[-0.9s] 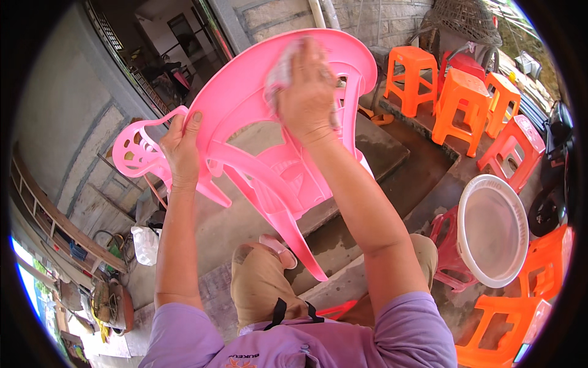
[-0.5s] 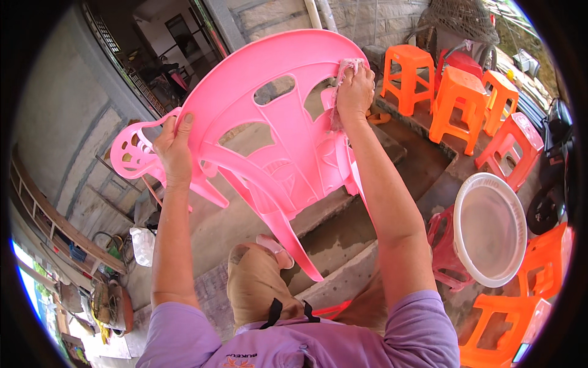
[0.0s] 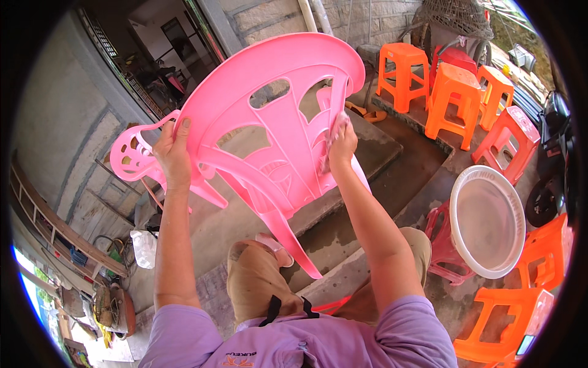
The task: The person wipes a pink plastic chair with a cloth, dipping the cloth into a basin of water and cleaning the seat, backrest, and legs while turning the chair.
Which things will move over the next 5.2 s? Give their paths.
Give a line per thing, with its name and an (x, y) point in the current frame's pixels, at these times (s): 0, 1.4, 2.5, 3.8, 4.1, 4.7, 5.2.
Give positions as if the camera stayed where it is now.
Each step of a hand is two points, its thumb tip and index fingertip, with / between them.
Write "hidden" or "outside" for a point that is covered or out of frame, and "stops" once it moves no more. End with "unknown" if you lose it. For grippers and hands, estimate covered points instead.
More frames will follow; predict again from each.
pink plastic armchair: (278, 147) (275, 152) (268, 157) (261, 165) (262, 167) (261, 179) (261, 178)
pale pinkish cleaning cloth: (336, 133) (332, 124) (297, 72) (290, 75) (279, 79) (222, 135) (264, 101)
left hand: (186, 118)/(185, 129) (181, 109)/(183, 121) (193, 116)/(182, 137) (195, 117)/(185, 138) (196, 136)/(199, 138) (201, 154)/(214, 152) (200, 152)/(210, 150)
right hand: (340, 123)/(341, 122) (335, 114)/(331, 120) (294, 81)/(299, 66) (277, 90)/(271, 68) (278, 90)/(272, 61) (221, 143)/(207, 125) (259, 122)/(248, 93)

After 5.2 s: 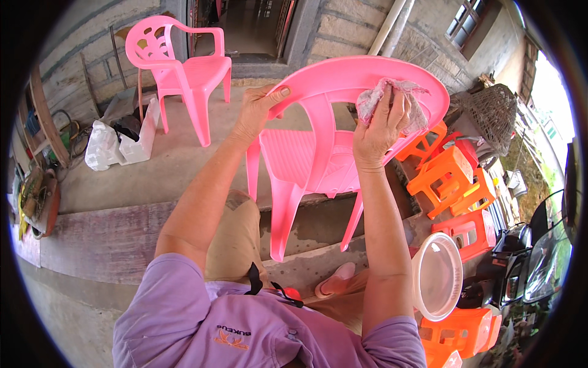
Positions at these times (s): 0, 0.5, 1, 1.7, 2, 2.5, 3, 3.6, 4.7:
pink plastic armchair: (329, 152) (329, 153) (327, 145) (331, 136) (331, 136) (328, 138) (333, 137) (332, 136) (325, 133)
pale pinkish cleaning cloth: (390, 103) (349, 108) (347, 102) (364, 118) (369, 129) (371, 135) (345, 170) (377, 131) (363, 163)
left hand: (289, 89)/(290, 94) (287, 89)/(290, 91) (283, 81)/(282, 96) (279, 74)/(281, 90) (281, 78)/(281, 91) (276, 74)/(277, 90) (274, 72)/(276, 86) (271, 73)/(272, 86) (268, 60)/(270, 76)
right hand: (369, 111)/(385, 87) (335, 119)/(330, 99) (347, 112)/(346, 87) (374, 119)/(382, 99) (386, 123)/(394, 108) (363, 141)/(378, 128) (359, 162)/(363, 156) (384, 134)/(387, 132) (363, 166)/(369, 162)

